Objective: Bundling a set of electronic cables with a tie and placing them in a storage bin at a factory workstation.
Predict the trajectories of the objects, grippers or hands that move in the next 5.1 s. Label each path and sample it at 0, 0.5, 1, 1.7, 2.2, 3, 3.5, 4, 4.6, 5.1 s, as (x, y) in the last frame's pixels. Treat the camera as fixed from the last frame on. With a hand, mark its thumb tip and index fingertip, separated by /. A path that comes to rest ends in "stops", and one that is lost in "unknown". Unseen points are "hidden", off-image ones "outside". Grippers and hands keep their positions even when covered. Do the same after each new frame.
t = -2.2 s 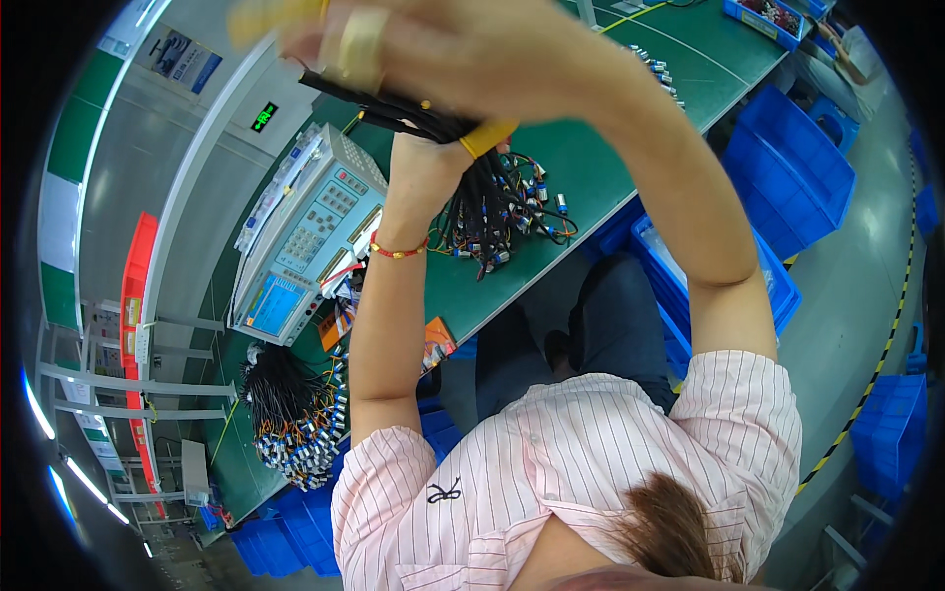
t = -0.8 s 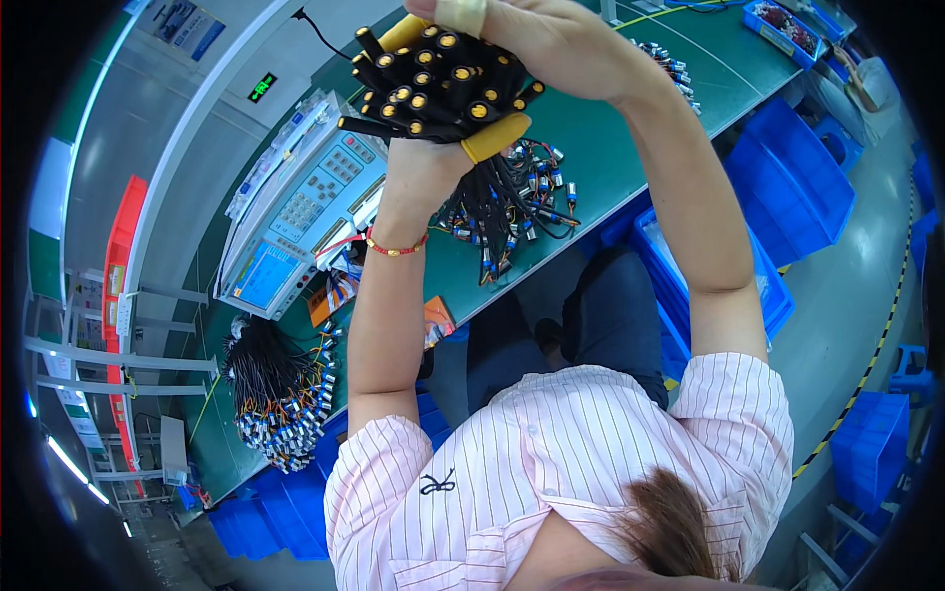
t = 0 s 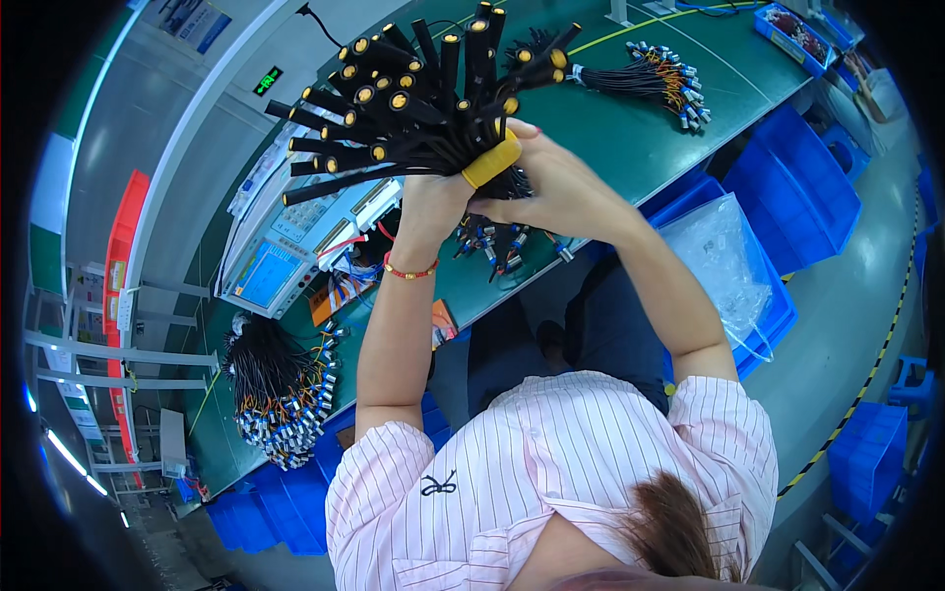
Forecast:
bundle of black cables with yellow-tipped plugs: (480, 165) (488, 171) (491, 185) (479, 123) (512, 223) (560, 152) (498, 265) (533, 238) (541, 255) (543, 257)
left hand: (508, 146)/(517, 131) (503, 181)/(499, 174) (523, 169)/(521, 145) (478, 69)/(469, 54) (510, 160)/(529, 135) (517, 179)/(550, 159) (504, 204)/(548, 190) (499, 217)/(552, 208) (546, 265)/(553, 208) (528, 243)/(560, 226)
right hand: (491, 194)/(494, 163) (510, 164)/(519, 121) (555, 166)/(570, 71) (511, 169)/(514, 146) (602, 215)/(538, 100) (511, 342)/(492, 253) (541, 300)/(498, 185) (642, 233)/(636, 192) (606, 253)/(582, 220) (616, 290)/(577, 244)

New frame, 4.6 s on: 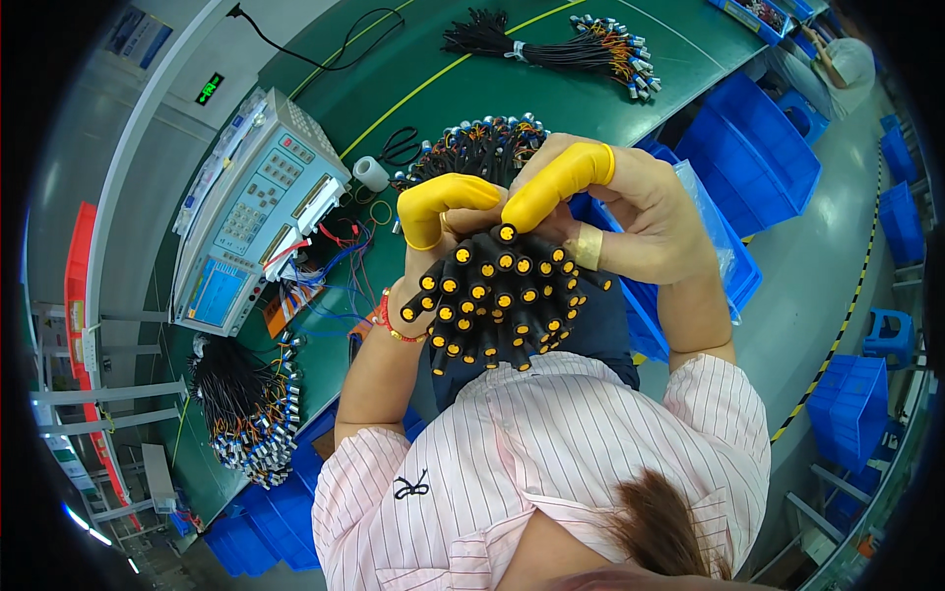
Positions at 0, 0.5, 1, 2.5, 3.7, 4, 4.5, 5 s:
bundle of black cables with yellow-tipped plugs: (484, 244) (486, 247) (476, 247) (476, 145) (441, 133) (481, 203) (523, 267) (506, 263)
left hand: (492, 254)/(495, 192) (469, 232)/(504, 209) (480, 217)/(474, 185) (507, 231)/(500, 177) outside (353, 58)/(360, 59) (545, 273)/(548, 269) (533, 265)/(535, 272)
right hand: (555, 237)/(525, 203) (570, 275)/(522, 230) (542, 250)/(521, 222) (435, 294)/(399, 235) (428, 200)/(425, 158) (495, 281)/(497, 270) (531, 332)/(537, 326) (549, 327)/(552, 316)

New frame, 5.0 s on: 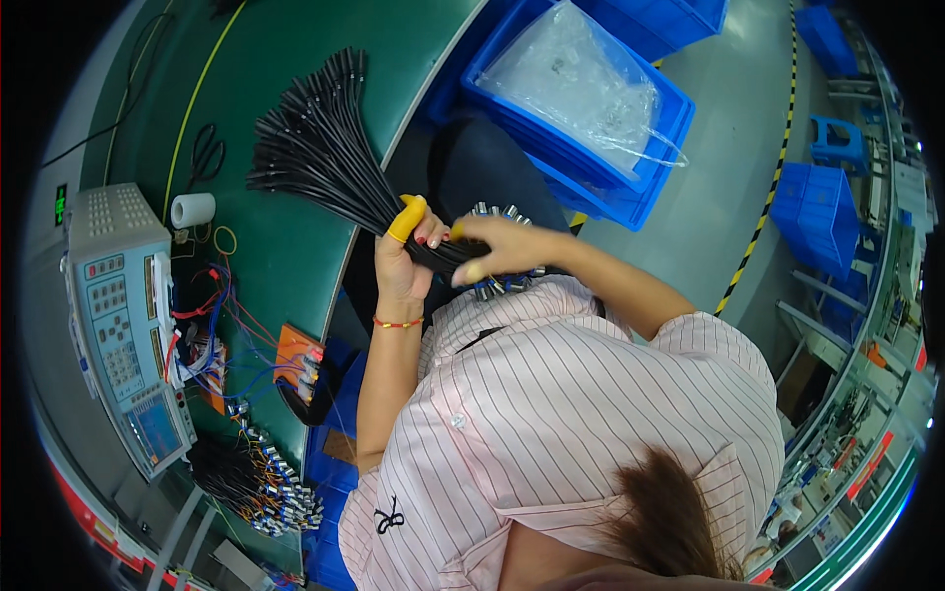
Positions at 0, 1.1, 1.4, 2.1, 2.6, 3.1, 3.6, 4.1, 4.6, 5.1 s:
bundle of black cables with yellow-tipped plugs: (381, 214) (380, 206) (382, 204) (386, 215) (380, 216) (381, 218) (378, 215) (381, 216) (423, 205) (430, 187)
clear plastic tie strip: (669, 152) (733, 101) (623, 89) (554, 179) (508, 196) (547, 172) (578, 174) (489, 209) (411, 202) (412, 229)
left hand: (411, 204)/(417, 212) (406, 205)/(426, 198) (407, 204)/(430, 190) (412, 211)/(430, 188) (410, 214)/(420, 204) (409, 216)/(418, 208) (407, 217)/(416, 208) (408, 211)/(417, 208) (459, 204)/(464, 203) (432, 186)/(469, 206)
right hand: (466, 258)/(465, 239) (814, 69)/(783, 41) (684, 103)/(670, 76) (773, 92)/(763, 81) (629, 128)/(627, 119) (732, 123)/(736, 123) (760, 137)/(766, 128) (515, 229)/(503, 218) (445, 188)/(450, 198) (454, 205)/(470, 211)

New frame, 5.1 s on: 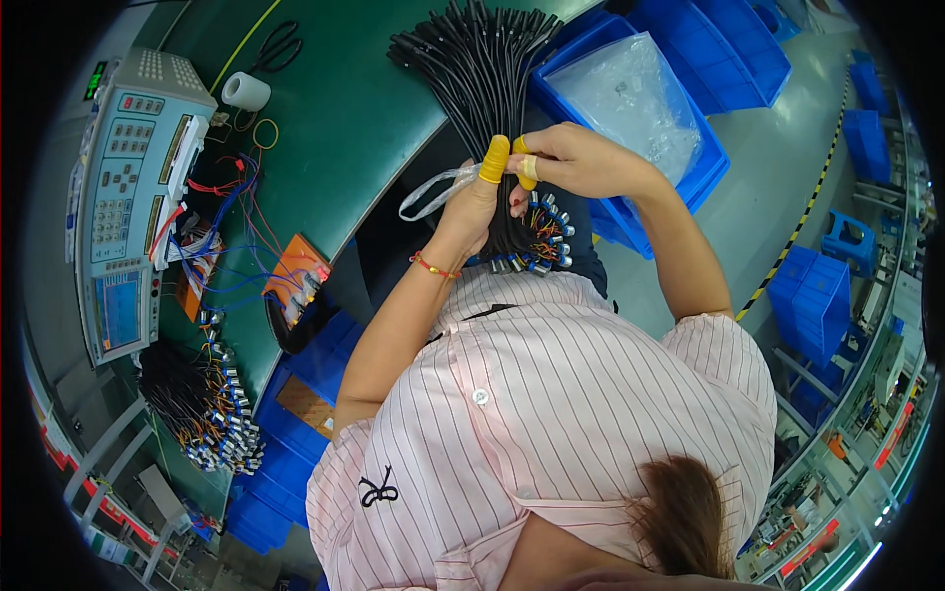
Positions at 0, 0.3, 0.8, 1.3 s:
bundle of black cables with yellow-tipped plugs: (495, 145) (521, 174) (598, 269) (515, 178)
clear plastic tie strip: (470, 174) (490, 212) (598, 233) (516, 165)
left hand: (499, 143)/(523, 175) (523, 186)/(536, 234) (607, 288)/(567, 302) (527, 176)/(541, 199)
right hand: (515, 166)/(523, 180) (568, 188)/(567, 205) (611, 190)/(608, 174) (614, 195)/(630, 195)

